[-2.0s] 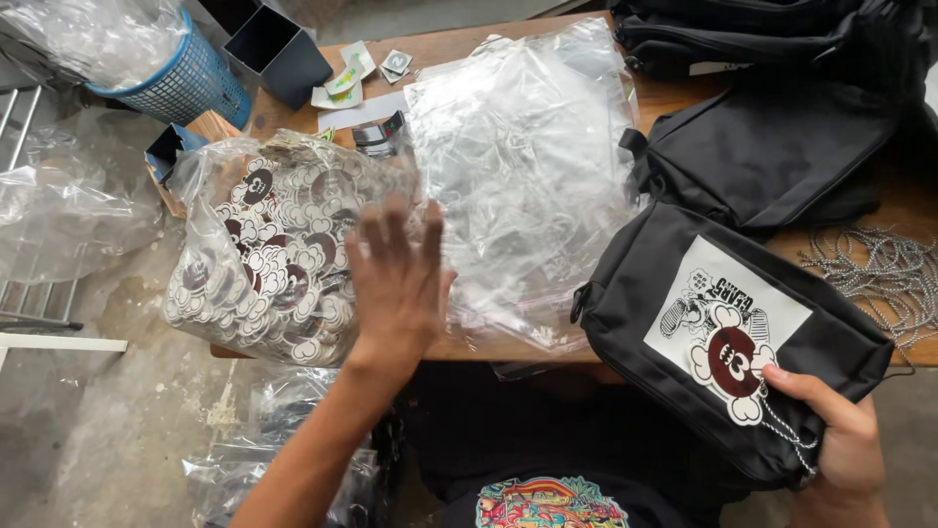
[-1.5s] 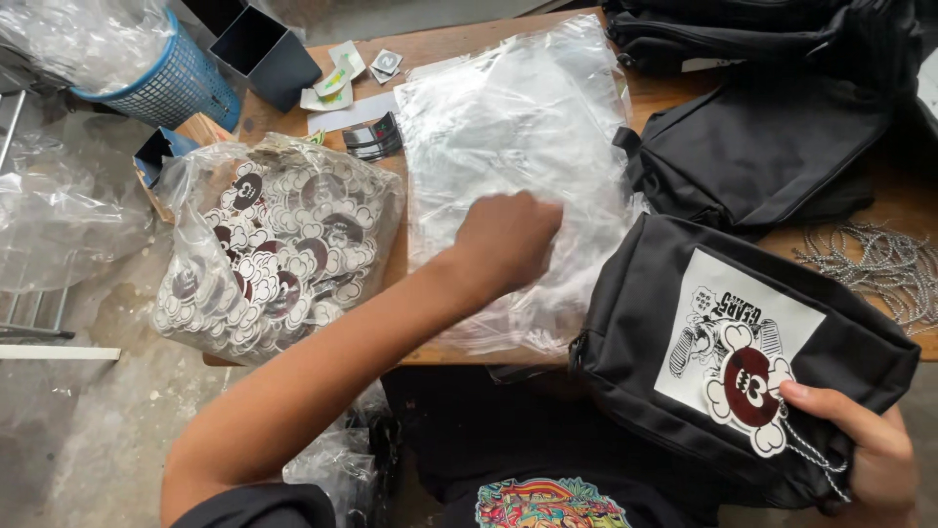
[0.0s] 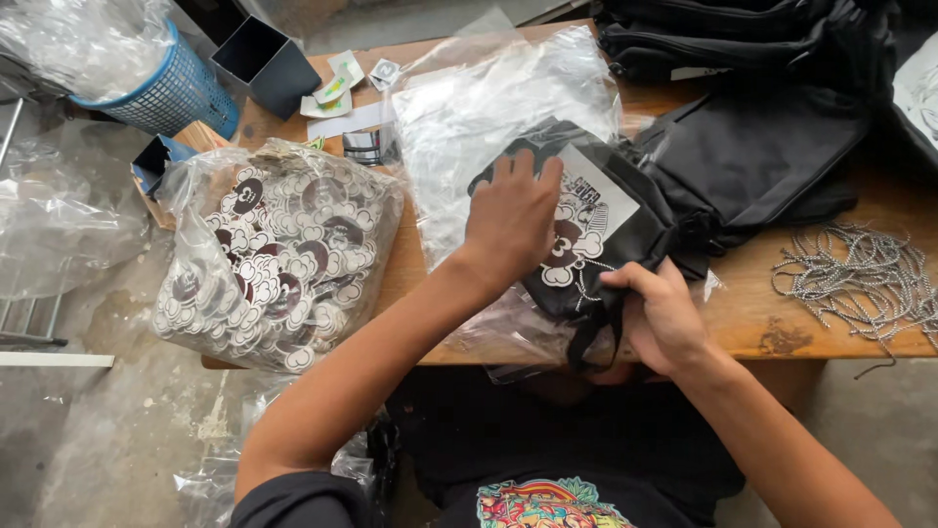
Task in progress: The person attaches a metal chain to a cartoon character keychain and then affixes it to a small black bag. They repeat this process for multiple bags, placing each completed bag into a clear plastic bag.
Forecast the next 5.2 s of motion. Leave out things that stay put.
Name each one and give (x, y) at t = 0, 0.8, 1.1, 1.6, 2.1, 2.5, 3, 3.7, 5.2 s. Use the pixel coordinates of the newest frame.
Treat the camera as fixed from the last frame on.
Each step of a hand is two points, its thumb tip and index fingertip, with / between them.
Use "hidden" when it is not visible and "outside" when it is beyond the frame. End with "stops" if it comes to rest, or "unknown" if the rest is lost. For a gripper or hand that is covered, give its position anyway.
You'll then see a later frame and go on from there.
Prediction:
black printed pouch with keychain: (583, 227) (544, 158) (498, 151) (514, 105) (541, 147) (537, 154) stops
clear plastic bag: (498, 154) (506, 159) (500, 161) (495, 148) (511, 178) (512, 190) stops
small black label: hidden hidden hidden hidden hidden hidden hidden (356, 126) (633, 277)
left hand: (543, 215)/(552, 169) (459, 259)/(450, 217) (446, 238)/(450, 210) (431, 260)/(443, 240) (429, 299)/(437, 287) (464, 321)/(441, 298) (363, 173)/(358, 173) (339, 126)/(341, 126) (556, 334)/(548, 258)
right hand: (602, 261)/(609, 239) (575, 205)/(576, 198) (510, 201)/(515, 193) (541, 161)/(540, 160) (532, 235)/(548, 208) (529, 323)/(551, 280) (403, 152)/(424, 152) (363, 146)/(368, 137) (652, 336)/(650, 303)

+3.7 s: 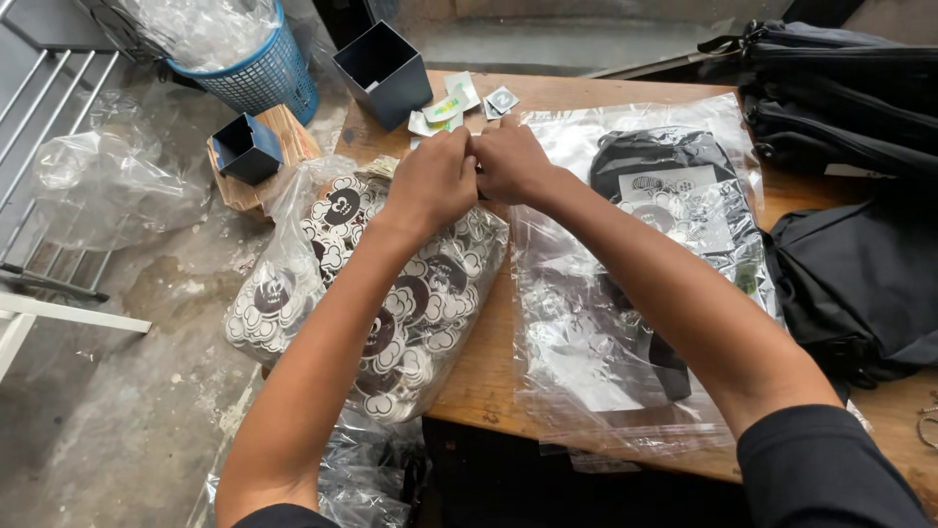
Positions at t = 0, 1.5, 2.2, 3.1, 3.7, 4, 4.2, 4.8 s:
black printed pouch with keychain: (677, 217) (677, 217) (677, 217) (677, 217) (688, 278) (678, 273) stops
clear plastic bag: (645, 264) (645, 264) (673, 256) (651, 272) (663, 317) (658, 316) (656, 315) (662, 258)
small black label: (476, 158) (842, 436) hidden hidden hidden hidden hidden hidden
left hand: (468, 160)/(466, 159) (716, 469)/(724, 380) (737, 359)/(750, 357) (553, 403)/(576, 367) (545, 482)/(560, 425) (514, 464)/(579, 412) (558, 454)/(611, 426) (560, 336)/(575, 349)
right hand: (472, 177)/(478, 168) (861, 515)/(866, 475) (677, 331)/(689, 315) (784, 421)/(835, 447) (833, 497)/(814, 469) (801, 495)/(801, 424) (783, 467)/(747, 419) (822, 350)/(782, 352)

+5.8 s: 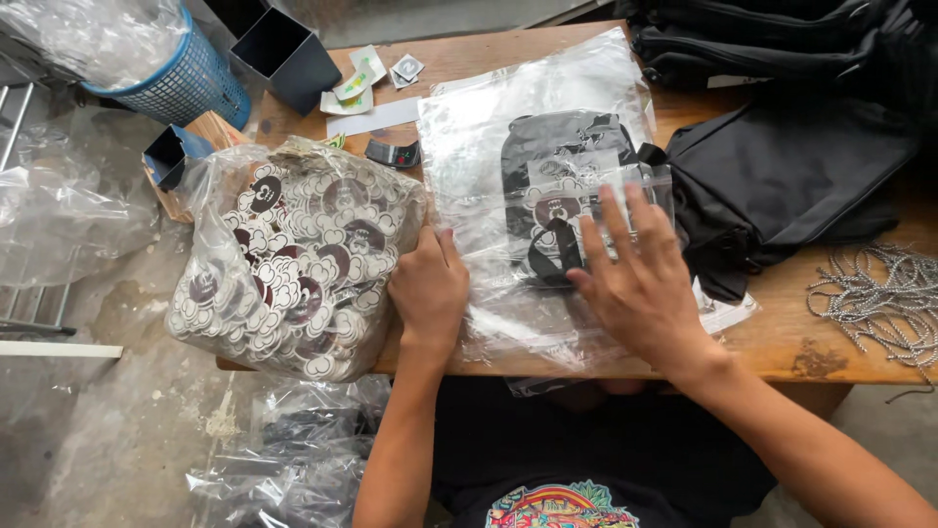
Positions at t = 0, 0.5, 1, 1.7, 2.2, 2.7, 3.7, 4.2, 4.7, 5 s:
black printed pouch with keychain: (572, 195) (572, 195) (572, 195) (572, 195) (575, 191) (604, 213) (306, 401) outside outside outside
clear plastic bag: (542, 169) (539, 176) (539, 176) (539, 176) (539, 174) (633, 166) (321, 358) outside (280, 514) (280, 514)
left hand: (448, 232)/(439, 250) (577, 296)/(552, 215) (521, 291)/(513, 215) (505, 268)/(495, 214) (490, 204)/(440, 131) (543, 199)/(526, 175) (162, 481)/(121, 406) outside outside outside
right hand: (574, 258)/(587, 212) (566, 278)/(577, 218) (569, 277)/(593, 212) (543, 296)/(538, 222) (577, 221)/(572, 177) (700, 205)/(688, 205) (397, 400)/(376, 372) outside outside outside

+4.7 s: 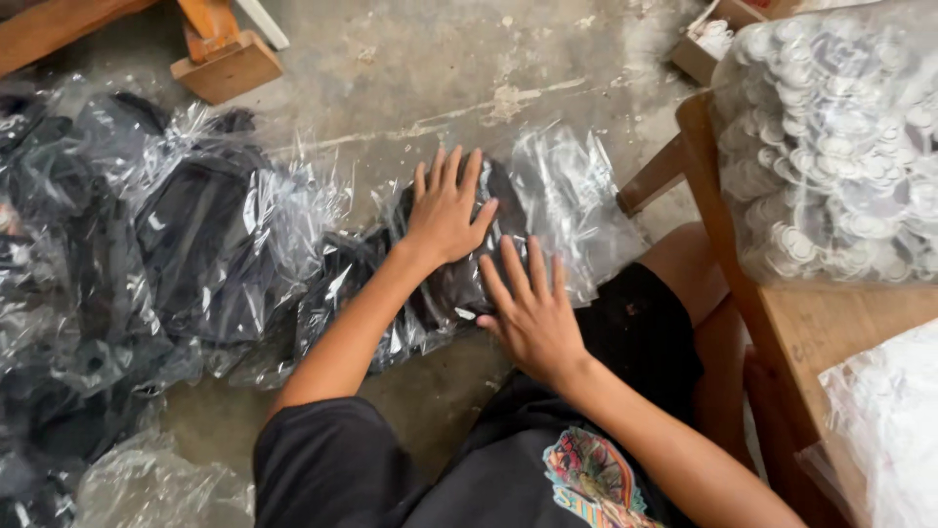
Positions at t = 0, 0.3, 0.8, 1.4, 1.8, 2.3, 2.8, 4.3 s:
left hand: (495, 203)/(478, 152) (510, 200)/(494, 146) outside outside outside outside outside outside
right hand: (478, 314)/(483, 258) (496, 320)/(507, 256) outside outside outside outside outside outside

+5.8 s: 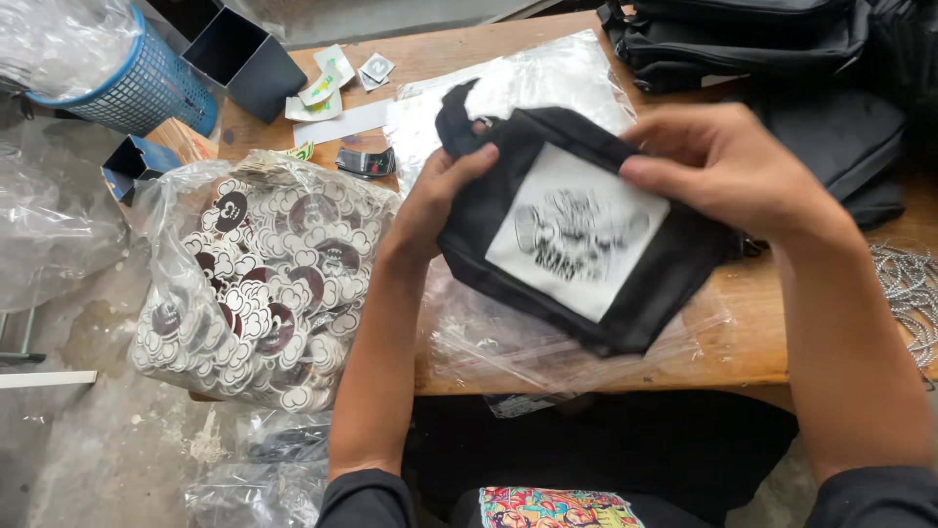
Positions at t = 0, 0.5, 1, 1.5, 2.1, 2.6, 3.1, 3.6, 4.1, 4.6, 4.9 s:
black printed pouch: (575, 232) (566, 143) (550, 192) stops
metal ball chain: hidden hidden hidden (848, 285) (925, 299) (781, 287) (468, 330) (385, 295) (328, 271) (519, 175) (640, 115)
cartoon crossbones keychain tag: hidden hidden hidden hidden hidden hidden hidden hidden (206, 280) (464, 185) (570, 125)
left hand: (491, 147)/(498, 139) (536, 259)/(531, 239) (619, 323)/(597, 288) (824, 294)/(813, 293) (869, 280)/(859, 294) (704, 355)/(702, 369) (461, 347)/(460, 337) (174, 335)/(179, 308) (122, 319)/(126, 304) (459, 175)/(454, 175) (558, 127)/(571, 118)
right hand: (626, 164)/(615, 145) (609, 128)/(605, 93) (647, 186)/(663, 170) (839, 277)/(848, 262) outside/(936, 284) (821, 268)/(779, 277) (452, 237)/(474, 258) (235, 313)/(248, 286) (219, 265)/(255, 273) (497, 157)/(508, 185) (641, 94)/(632, 103)

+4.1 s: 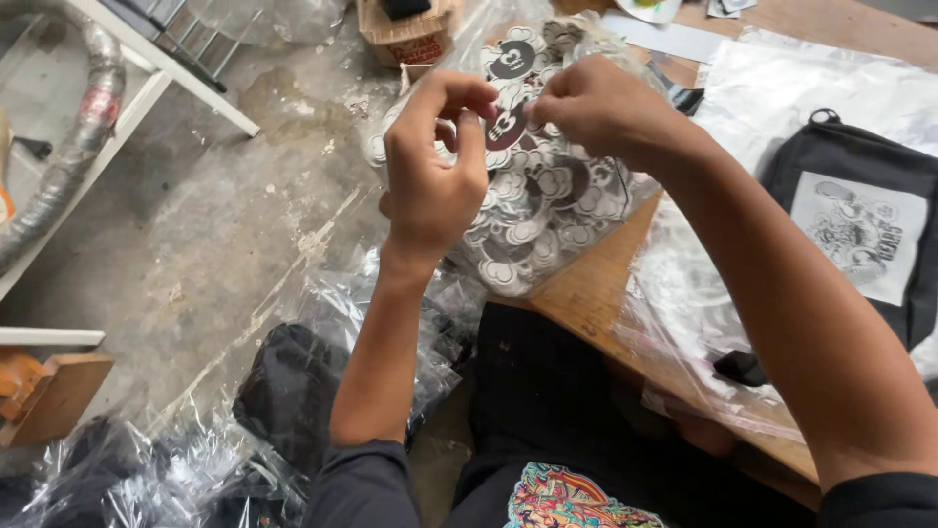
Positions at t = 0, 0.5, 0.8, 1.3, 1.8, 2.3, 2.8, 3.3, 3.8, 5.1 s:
metal ball chain: (623, 183) (904, 212) outside outside outside outside outside (826, 380) (842, 374) (909, 420)
cartoon crossbones keychain tag: (507, 120) (865, 188) outside outside outside outside outside outside outside (879, 400)
left hand: (471, 114)/(494, 102) (888, 175)/(867, 172) outside outside outside outside outside (782, 380)/(759, 363) (852, 367)/(818, 368) (887, 355)/(900, 361)
right hand: (524, 113)/(558, 143) (932, 181)/(908, 217) outside outside outside outside outside (842, 390)/(866, 401) (832, 378)/(846, 381) (889, 423)/(893, 398)

